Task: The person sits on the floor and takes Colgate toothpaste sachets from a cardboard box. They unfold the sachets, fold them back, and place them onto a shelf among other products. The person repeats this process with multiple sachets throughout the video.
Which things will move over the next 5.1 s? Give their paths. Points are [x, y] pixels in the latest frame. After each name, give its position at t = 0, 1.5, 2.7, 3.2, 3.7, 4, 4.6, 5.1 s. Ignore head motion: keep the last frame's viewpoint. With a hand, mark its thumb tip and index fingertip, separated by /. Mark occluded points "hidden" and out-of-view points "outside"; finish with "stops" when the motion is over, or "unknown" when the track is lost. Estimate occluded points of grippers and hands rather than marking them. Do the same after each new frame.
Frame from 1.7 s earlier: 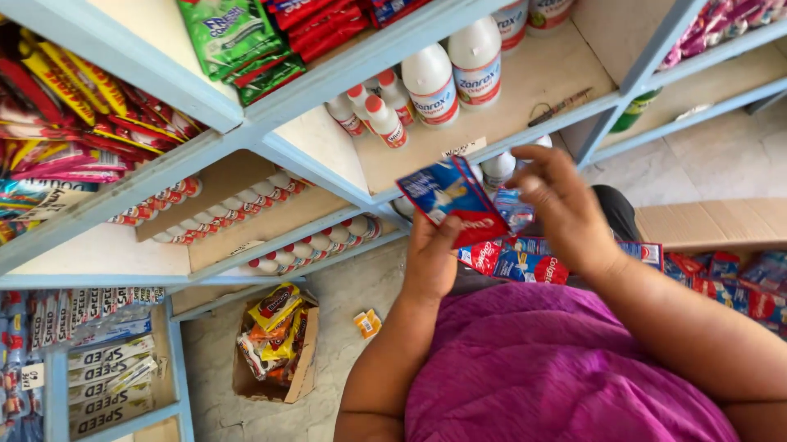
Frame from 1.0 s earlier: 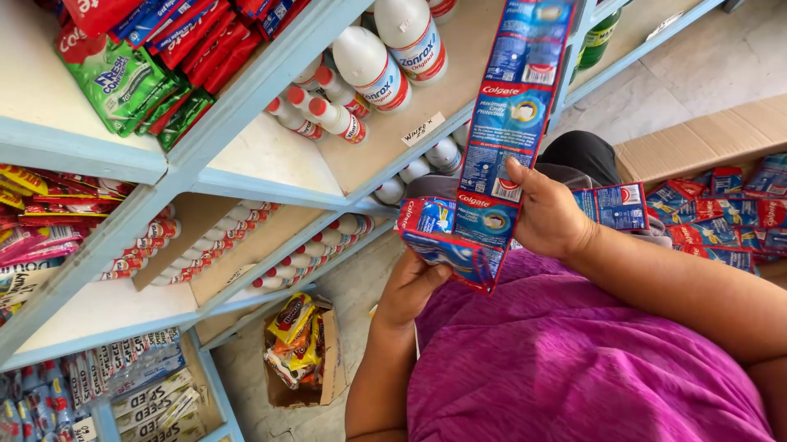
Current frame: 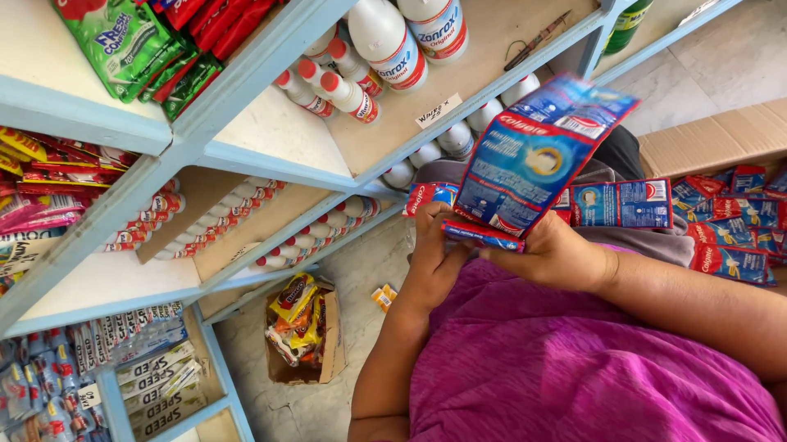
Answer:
red and blue Colgate sachet strip: [523, 172] [463, 231] [479, 207] [525, 178] [498, 221] [489, 219] [490, 239] [490, 232]
left hand: [470, 243]/[466, 213] [426, 258]/[415, 236] [475, 243]/[462, 217] [470, 257]/[469, 237] [465, 247]/[465, 244] [456, 242]/[439, 220] [458, 243]/[450, 203] [469, 237]/[456, 197]
right hand: [487, 265]/[466, 213] [509, 261]/[473, 221] [491, 197]/[477, 160] [552, 144]/[532, 141] [508, 202]/[490, 196] [494, 226]/[484, 165] [498, 239]/[484, 202] [492, 220]/[484, 205]

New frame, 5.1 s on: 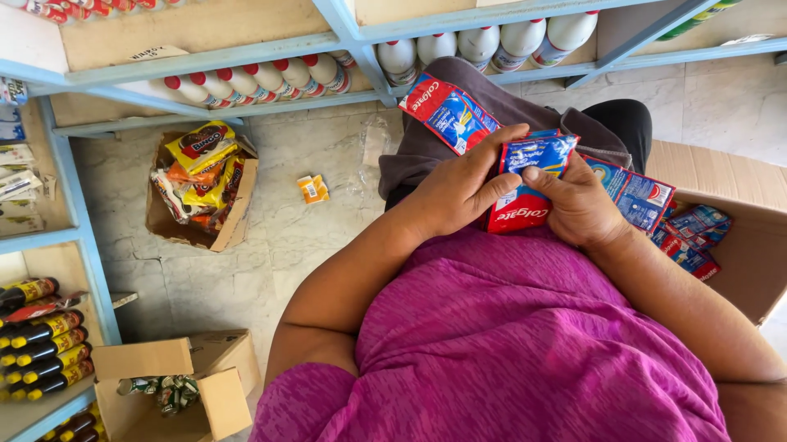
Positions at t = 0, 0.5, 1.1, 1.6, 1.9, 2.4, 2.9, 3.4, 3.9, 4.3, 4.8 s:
red and blue Colgate sachet strip: [529, 182] [497, 169] [509, 152] [534, 119] [532, 82] outside hidden hidden hidden hidden hidden
left hand: [515, 179]/[520, 126] [484, 137]/[486, 118] [479, 157]/[472, 113] [511, 195]/[521, 126] [500, 173]/[515, 103] [528, 84]/outside unknown
right hand: [532, 169]/[527, 148] [498, 180]/[499, 145] [506, 165]/[507, 131] [533, 124]/[526, 100] [537, 114]/[572, 35] outside unknown

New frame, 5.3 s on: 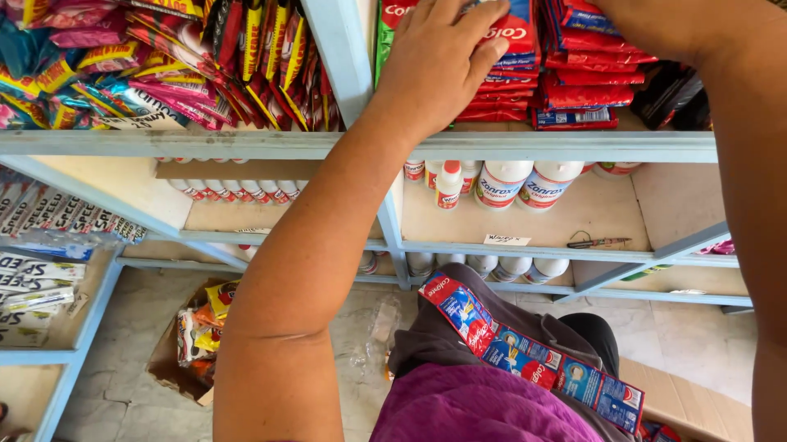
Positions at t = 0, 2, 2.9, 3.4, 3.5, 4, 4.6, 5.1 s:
red and blue Colgate sachet strip: [584, 15] [566, 21] [563, 5] outside outside [576, 7] [591, 53] [591, 53]
left hand: [501, 45]/[499, 9] [488, 88]/[496, 12] [487, 81]/[493, 19] [481, 91]/[490, 26] [485, 89]/[497, 19] [523, 56]/outside [552, 21]/outside outside
right hand: outside/[607, 8] [570, 115]/[573, 4] [544, 79]/outside [568, 59]/outside [567, 59]/outside [581, 42]/[580, 5] [630, 7]/outside [614, 78]/outside

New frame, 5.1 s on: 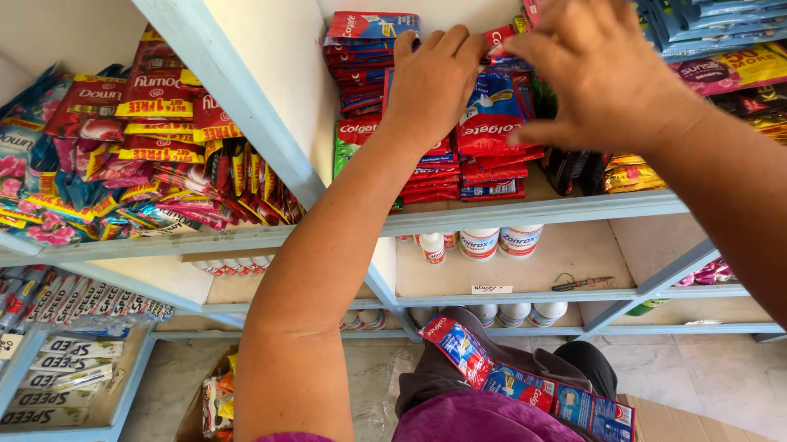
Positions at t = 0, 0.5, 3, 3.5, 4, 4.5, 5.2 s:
red and blue Colgate sachet strip: [494, 113] [487, 85] [465, 56] [462, 66] [442, 69] stops
folded Colgate sachet bundle: [433, 145] [433, 145] [433, 145] [437, 126] [409, 146] [396, 128] [402, 130]
left hand: [473, 71]/[481, 47] [462, 96]/[481, 75] [443, 48]/[441, 41] [437, 128]/[441, 107] [392, 138]/[399, 121] [389, 161]/[394, 142] [399, 149]/[395, 103]
right hand: [519, 129]/[510, 50] [512, 129]/[488, 74] [493, 79]/[496, 64] [482, 61]/[492, 67] [426, 156]/[421, 118] [427, 142]/[410, 108] [432, 180]/[412, 139]

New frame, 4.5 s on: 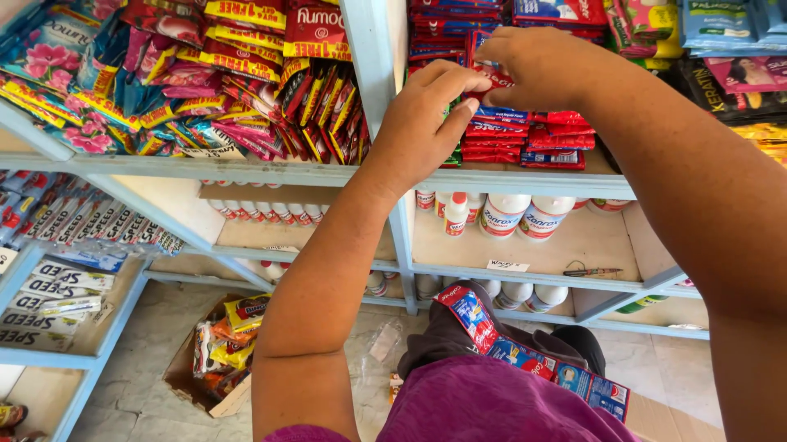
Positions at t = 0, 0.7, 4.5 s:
left hand: [471, 105]/[483, 85] [471, 101]/[484, 49] [494, 233]/[523, 206]
right hand: [493, 101]/[482, 65] [496, 138]/[487, 92] [683, 243]/[680, 232]

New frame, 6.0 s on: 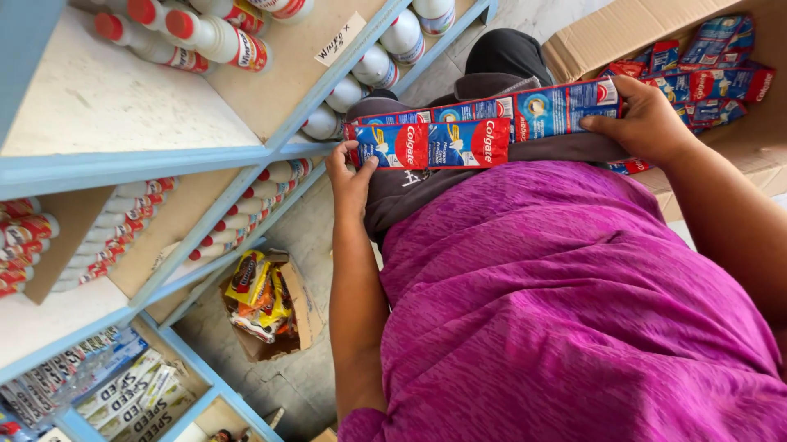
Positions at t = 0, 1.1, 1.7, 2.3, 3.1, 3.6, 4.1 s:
red and blue Colgate sachet strip: [482, 126] [481, 110] [522, 94] [414, 133] [377, 137] [396, 139] [405, 111]
left hand: [376, 159]/[357, 145] [429, 145]/[431, 141] [321, 135]/[323, 124] [306, 163]/[303, 152] [296, 172]/[296, 165] [287, 179]/[285, 169] [295, 186]/[296, 179]
right hand: [582, 122]/[582, 97] [583, 88]/[585, 76] outside [576, 80]/[553, 37] [500, 108]/[513, 56] [532, 79]/[559, 17] [559, 3]/outside

